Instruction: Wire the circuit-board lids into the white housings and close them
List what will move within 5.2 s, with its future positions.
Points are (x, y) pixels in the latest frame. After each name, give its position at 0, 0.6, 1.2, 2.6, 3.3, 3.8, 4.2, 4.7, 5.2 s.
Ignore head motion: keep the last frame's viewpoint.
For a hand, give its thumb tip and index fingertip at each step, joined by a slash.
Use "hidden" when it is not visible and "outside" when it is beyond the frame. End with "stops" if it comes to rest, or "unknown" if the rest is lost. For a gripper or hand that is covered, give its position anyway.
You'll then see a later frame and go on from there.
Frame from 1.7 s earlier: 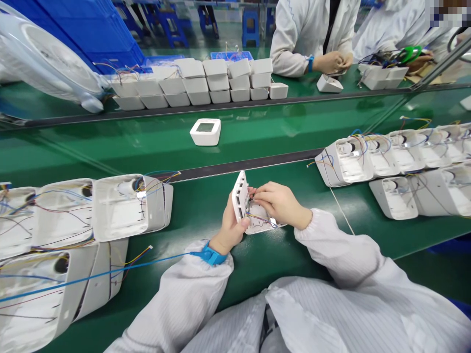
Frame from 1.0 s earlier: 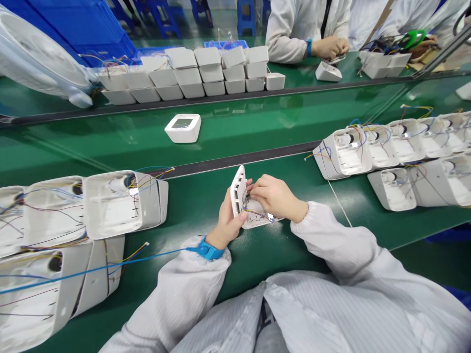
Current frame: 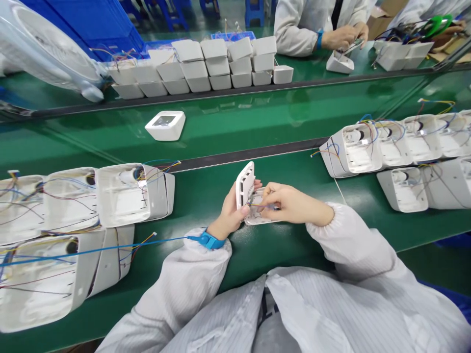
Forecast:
white circuit-board lid with display: (245, 185) (248, 187) (261, 193) (262, 199) (266, 201) (261, 195) (250, 180) (255, 195) (257, 200)
white plastic housing with wires: (262, 208) (266, 207) (276, 212) (258, 184) (262, 189) (262, 203) (257, 191) (252, 186) (254, 192)
left hand: (249, 208)/(254, 180) (253, 211)/(253, 179) (268, 215)/(261, 176) (252, 191)/(254, 182) (258, 198)/(260, 185) (248, 188)/(252, 181) (229, 180)/(234, 173) (258, 200)/(239, 172) (264, 202)/(241, 182)
right hand: (261, 216)/(258, 210) (264, 207)/(262, 210) (266, 195)/(265, 197) (264, 179)/(260, 169) (266, 178)/(264, 178) (264, 177)/(262, 176) (263, 183)/(257, 172) (258, 198)/(256, 179) (260, 199)/(254, 185)

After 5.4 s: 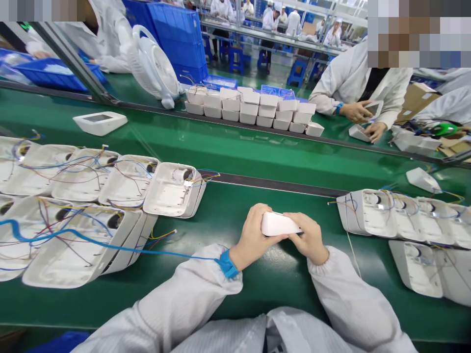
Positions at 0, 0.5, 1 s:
white circuit-board lid with display: (280, 232) (281, 227) (296, 187)
white plastic housing with wires: (280, 224) (280, 217) (297, 195)
left hand: (287, 235)/(272, 211) (282, 230)/(272, 202) (280, 235)/(282, 221)
right hand: (284, 230)/(281, 216) (287, 226)/(285, 209) (307, 185)/(302, 198)

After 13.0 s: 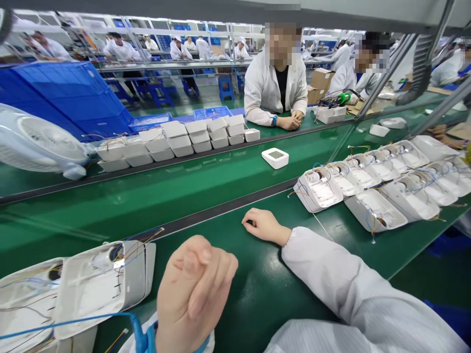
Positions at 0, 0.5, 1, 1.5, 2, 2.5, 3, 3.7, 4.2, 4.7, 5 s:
left hand: (199, 254)/(212, 269) (325, 326)/(323, 323) (293, 288)/(292, 297) (302, 301)/(296, 258) (297, 299)/(295, 264) stops

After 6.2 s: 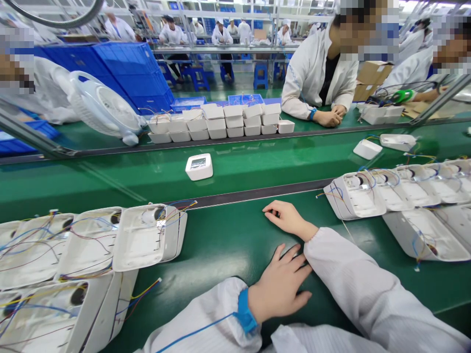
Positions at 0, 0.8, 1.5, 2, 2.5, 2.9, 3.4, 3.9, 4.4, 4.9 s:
right hand: (267, 214)/(263, 213) (267, 214)/(263, 213) (267, 214)/(263, 213) (267, 214)/(263, 213) (267, 214)/(263, 213) (267, 214)/(263, 212) (267, 214)/(264, 213) (270, 208)/(266, 197) (269, 210)/(266, 201) (270, 209)/(267, 202)

